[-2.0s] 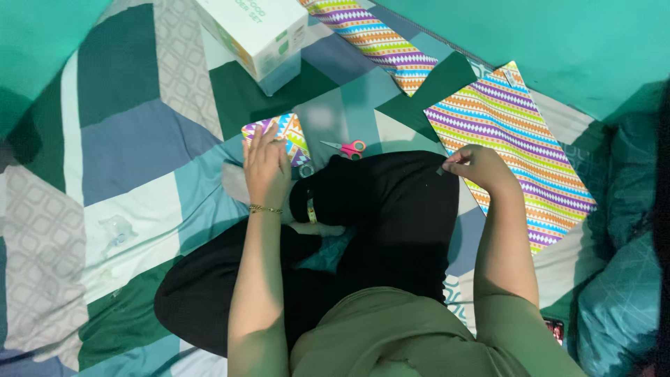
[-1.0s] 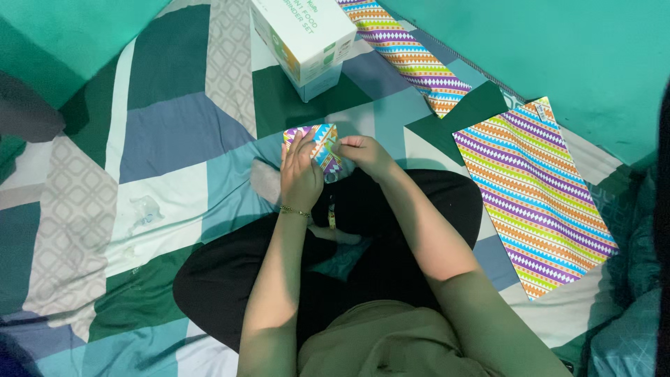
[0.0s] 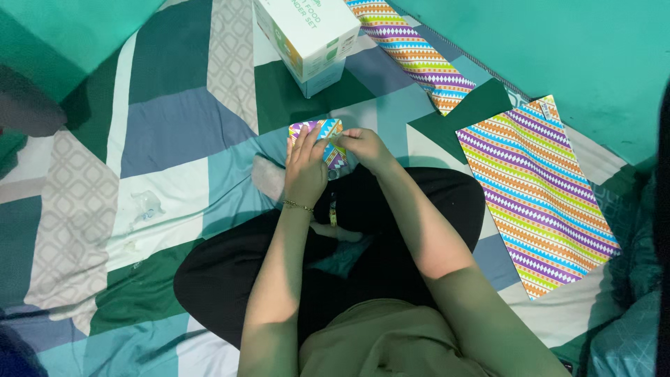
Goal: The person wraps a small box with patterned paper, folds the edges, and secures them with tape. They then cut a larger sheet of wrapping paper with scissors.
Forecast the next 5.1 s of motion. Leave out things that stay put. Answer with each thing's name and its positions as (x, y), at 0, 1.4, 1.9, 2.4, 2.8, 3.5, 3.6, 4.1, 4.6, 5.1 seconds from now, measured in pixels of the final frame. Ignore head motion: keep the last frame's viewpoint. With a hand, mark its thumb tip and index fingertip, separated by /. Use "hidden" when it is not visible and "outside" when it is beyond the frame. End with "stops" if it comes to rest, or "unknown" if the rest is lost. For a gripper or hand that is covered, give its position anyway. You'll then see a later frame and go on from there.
small box wrapped in patterned paper: (318, 146) (319, 143) (316, 143) (305, 137) stops
clear tape strip with yellow end: (333, 212) (333, 212) (333, 212) (333, 212) (333, 212) (333, 212) (333, 212) (331, 211) (331, 217) (323, 234)
left hand: (318, 157)/(327, 137) (325, 153)/(328, 140) (318, 154)/(325, 139) (321, 162)/(319, 137) (265, 193)/(252, 185) (318, 199)/(319, 194) (319, 198)/(319, 196) (322, 200)/(322, 210) (333, 215)/(332, 217) (325, 226)/(314, 211)
right hand: (337, 139)/(332, 143) (336, 139)/(352, 132) (338, 134)/(345, 130) (360, 159)/(362, 148) (348, 169)/(351, 165) (335, 195)/(335, 186) (338, 193)/(337, 184) (324, 223)/(337, 209) (321, 232)/(336, 223) (335, 224)/(333, 220)

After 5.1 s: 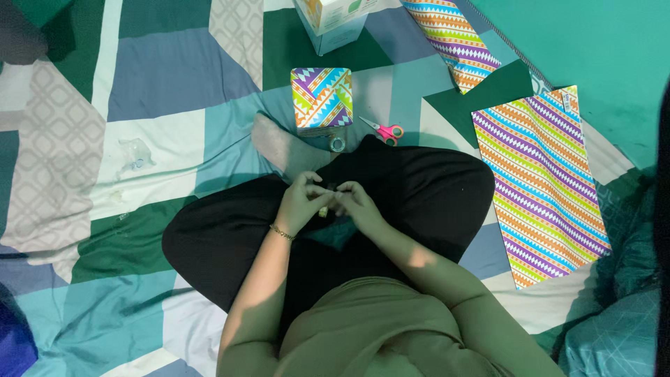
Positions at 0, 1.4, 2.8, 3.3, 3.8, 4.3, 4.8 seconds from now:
pink-handled scissors: (384, 131) (384, 131) (366, 169) (351, 187) (354, 187) (354, 186) (399, 130)
clear tape strip with yellow end: (327, 204) (332, 203) (315, 187) (317, 191) (324, 197) stops
left hand: (331, 196)/(320, 180) (338, 200)/(339, 192) (319, 186)/(319, 167) (318, 189)/(322, 170) (326, 194)/(331, 176) (328, 193)/(332, 172) (327, 191)/(326, 165)
right hand: (339, 195)/(338, 191) (366, 164)/(370, 149) (367, 183)/(367, 164) (361, 205)/(353, 185) (366, 202)/(358, 190) (366, 199)/(359, 189) (395, 135)/(412, 122)

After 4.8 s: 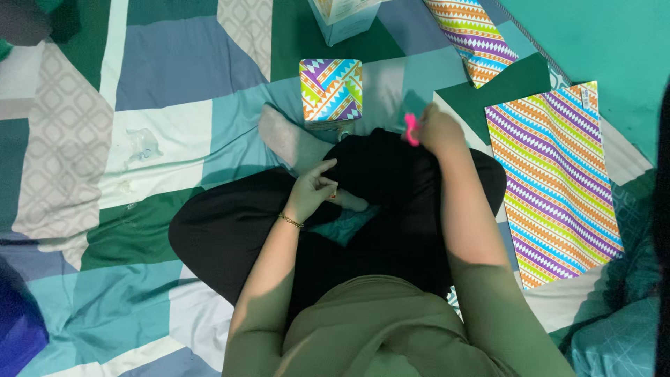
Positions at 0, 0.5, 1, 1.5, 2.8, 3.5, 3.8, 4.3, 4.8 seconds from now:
pink-handled scissors: (410, 128) (398, 115) (402, 130) stops
small piece of clear tape: (332, 159) (322, 156) (324, 152) hidden hidden (331, 98) stops
left hand: (335, 188)/(335, 162) (330, 180)/(320, 153) (334, 173)/(320, 153) (335, 171)/(322, 141) (336, 186)/(312, 146) (323, 126)/(320, 98) stops
right hand: (405, 132)/(423, 120) (397, 118)/(406, 115) (335, 195)/(349, 186) (338, 188)/(349, 188) (338, 177)/(342, 174) (336, 100)/(336, 104) (335, 100)/(337, 106) (336, 97)/(341, 103) (336, 97)/(343, 101)

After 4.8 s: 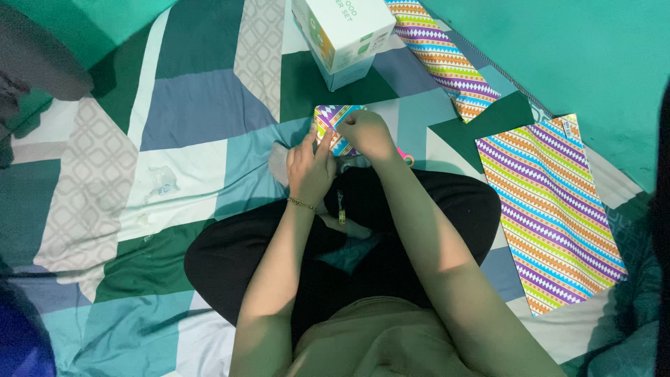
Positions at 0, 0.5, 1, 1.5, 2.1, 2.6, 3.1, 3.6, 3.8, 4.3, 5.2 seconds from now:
small box wrapped in patterned paper: (340, 131) (339, 130) (337, 130) (336, 130) (335, 130) (336, 132) (339, 134) (340, 145) (340, 149) (334, 152) (335, 154)
left hand: (329, 153)/(329, 129) (329, 151)/(328, 128) (329, 153)/(327, 128) (327, 153)/(327, 128) (327, 154)/(323, 129) (324, 156)/(326, 131) (332, 156)/(330, 131) (313, 136)/(308, 117) (315, 136)/(317, 123) (309, 135)/(313, 129) (303, 130)/(309, 126)
right hand: (341, 127)/(348, 130) (337, 126)/(345, 129) (340, 127)/(352, 119) (333, 130)/(351, 120) (333, 133)/(348, 121) (365, 142)/(368, 125) (340, 153)/(344, 130) (344, 165)/(347, 139) (345, 167)/(346, 145) (345, 156)/(351, 129) (346, 158)/(350, 132)

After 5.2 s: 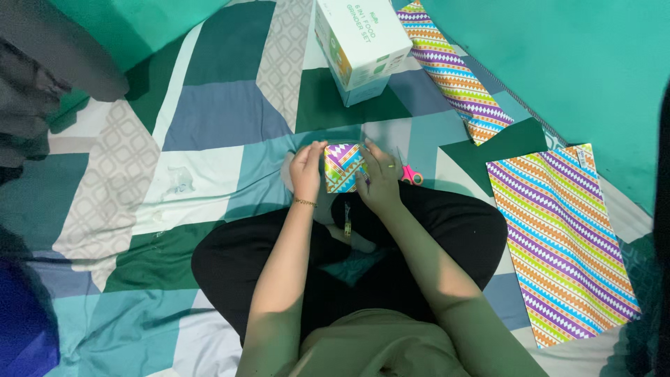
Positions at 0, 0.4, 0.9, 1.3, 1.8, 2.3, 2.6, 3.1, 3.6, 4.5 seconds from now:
small box wrapped in patterned paper: (347, 168) (346, 167) (347, 166) (346, 167) (343, 165) (345, 162) (343, 156) stops
left hand: (318, 144)/(324, 141) (324, 151)/(326, 145) (327, 148)/(329, 144) (321, 145)/(326, 141) (325, 145)/(326, 142) (350, 162)/(351, 137) (352, 164)/(342, 132) (345, 159)/(339, 131) stops
right hand: (357, 172)/(362, 148) (357, 172)/(363, 147) (358, 171)/(362, 147) (356, 172)/(361, 147) (356, 170)/(361, 145) (357, 165)/(358, 143) (355, 164)/(362, 138) (353, 158)/(357, 133) (331, 163)/(340, 132) (333, 161)/(352, 127)

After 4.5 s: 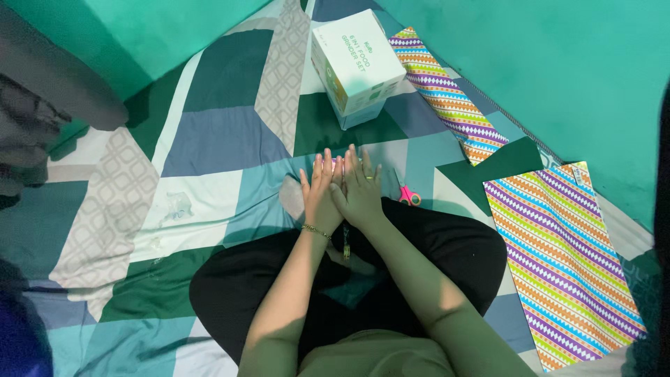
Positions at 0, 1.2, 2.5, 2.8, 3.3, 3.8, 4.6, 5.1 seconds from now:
small box wrapped in patterned paper: (338, 178) (334, 176) (318, 175) (340, 188) (352, 205) (361, 227) (374, 226) (356, 220)
left hand: (346, 185)/(339, 156) (343, 179)/(340, 154) (319, 185)/(286, 157) (290, 200)/(283, 170) (283, 207)/(288, 179) (296, 224)/(291, 192) (321, 237)/(320, 178) (272, 224)/(295, 192)
right hand: (331, 186)/(350, 153) (331, 181)/(350, 149) (368, 193)/(377, 173) (408, 181)/(385, 173) (403, 191)/(393, 164) (420, 198)/(403, 172) (427, 196)/(398, 181) (404, 207)/(407, 166)

